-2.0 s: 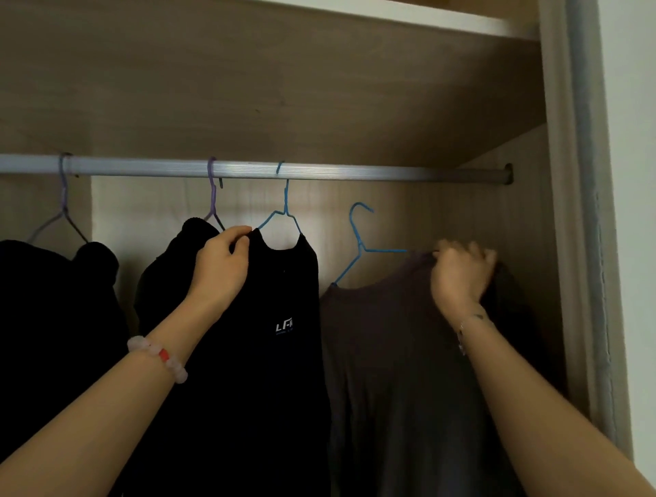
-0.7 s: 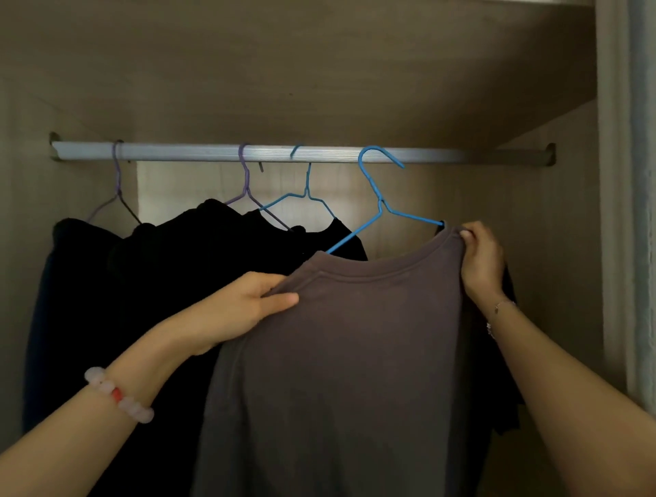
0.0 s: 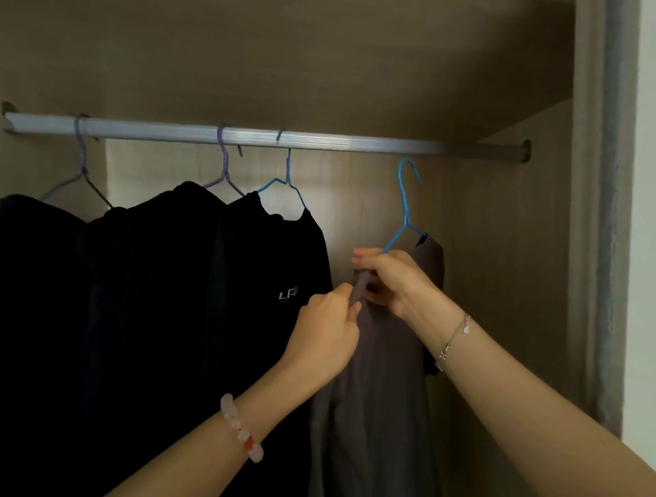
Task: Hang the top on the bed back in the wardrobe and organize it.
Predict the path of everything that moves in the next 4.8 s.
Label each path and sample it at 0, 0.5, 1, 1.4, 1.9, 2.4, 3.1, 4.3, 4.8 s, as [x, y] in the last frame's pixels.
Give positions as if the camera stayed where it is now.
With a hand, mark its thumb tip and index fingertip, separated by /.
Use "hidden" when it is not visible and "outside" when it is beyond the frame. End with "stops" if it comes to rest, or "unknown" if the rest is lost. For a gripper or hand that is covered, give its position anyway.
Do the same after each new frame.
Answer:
gray cat-print T-shirt on blue hanger: [381, 384] [421, 350] [395, 301] [398, 324] [392, 317] stops
black Li-Ning T-shirt on blue hanger: [277, 333] [277, 333] [280, 312] [285, 319] [293, 332] [300, 329] [316, 359] [314, 388] [293, 402]
black trousers on purple hanger: [154, 338] [154, 338] [154, 338] [154, 338] [154, 338] [154, 338] [181, 345] [104, 388] [104, 388]
left hand: [356, 297]/[353, 303] [260, 196]/[253, 175] [261, 213]/[265, 215] [258, 209]/[269, 214] [313, 247]/[301, 202] [207, 184]/[201, 163] [167, 235]/[179, 203] [212, 252]/[225, 265] [238, 259]/[236, 268]
right hand: [347, 263]/[349, 252] [382, 223]/[387, 219] [378, 193]/[387, 189] [403, 214]/[400, 220] [314, 192]/[317, 202] [322, 199]/[320, 215] [362, 228]/[359, 233] [403, 211]/[398, 211] [243, 240]/[239, 261]

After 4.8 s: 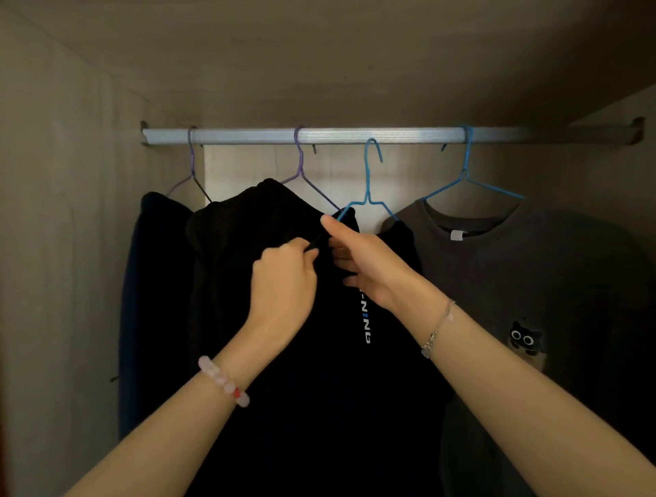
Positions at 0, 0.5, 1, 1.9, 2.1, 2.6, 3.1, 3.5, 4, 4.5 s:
black Li-Ning T-shirt on blue hanger: [359, 369] [383, 354] [390, 300] [387, 324] [380, 322] [345, 292] stops
black trousers on purple hanger: [226, 318] [226, 318] [282, 304] [294, 325] [291, 339] [272, 312] [258, 320] [213, 321] [165, 319] [203, 273]
navy trousers on purple hanger: [154, 328] [154, 328] [154, 328] [154, 328] [154, 328] [154, 328] [169, 317] [139, 322] [110, 329] [156, 292]
left hand: [314, 244]/[311, 252] [304, 219]/[298, 210] [258, 208]/[257, 204] [308, 243]/[296, 200] [299, 267]/[285, 220] [222, 169]/[221, 155] [142, 206]/[148, 204] [97, 203]/[105, 206] [107, 207]/[98, 181] [418, 202]/[408, 176]
right hand: [318, 227]/[314, 245] [397, 230]/[376, 223] [400, 163]/[393, 165] [400, 218]/[398, 189] [412, 232]/[399, 193] [302, 190]/[321, 161] [249, 222]/[257, 210] [213, 228]/[209, 222] [198, 216]/[212, 217] [476, 188]/[487, 162]

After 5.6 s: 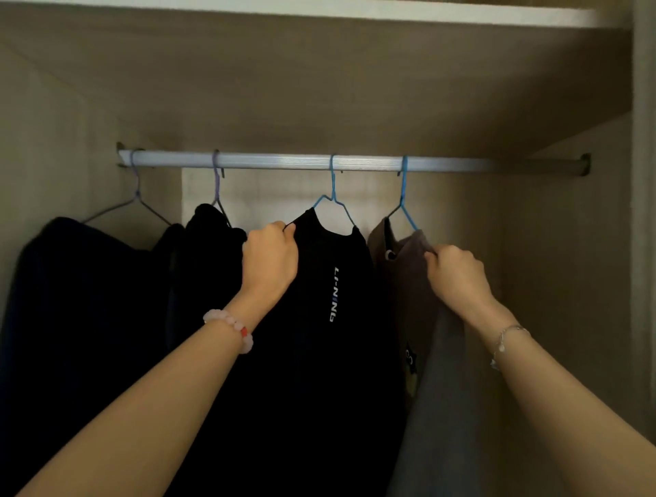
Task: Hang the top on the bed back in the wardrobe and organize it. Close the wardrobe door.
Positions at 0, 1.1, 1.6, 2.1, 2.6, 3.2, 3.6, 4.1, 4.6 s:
gray cat-print T-shirt on blue hanger: [420, 359] [388, 396] [433, 407] [433, 407] [433, 407] [433, 407] hidden hidden hidden
black Li-Ning T-shirt on blue hanger: [323, 348] [297, 379] [318, 386] [318, 386] [318, 386] [318, 386] hidden hidden hidden
white sliding wardrobe door: outside outside outside outside outside outside outside [136, 496] outside
left hand: [287, 220]/[284, 242] [287, 392]/[289, 371] outside outside outside outside outside outside outside
right hand: [430, 249]/[432, 259] [434, 345]/[435, 336] [588, 460]/[561, 438] outside outside outside/[484, 481] outside outside outside

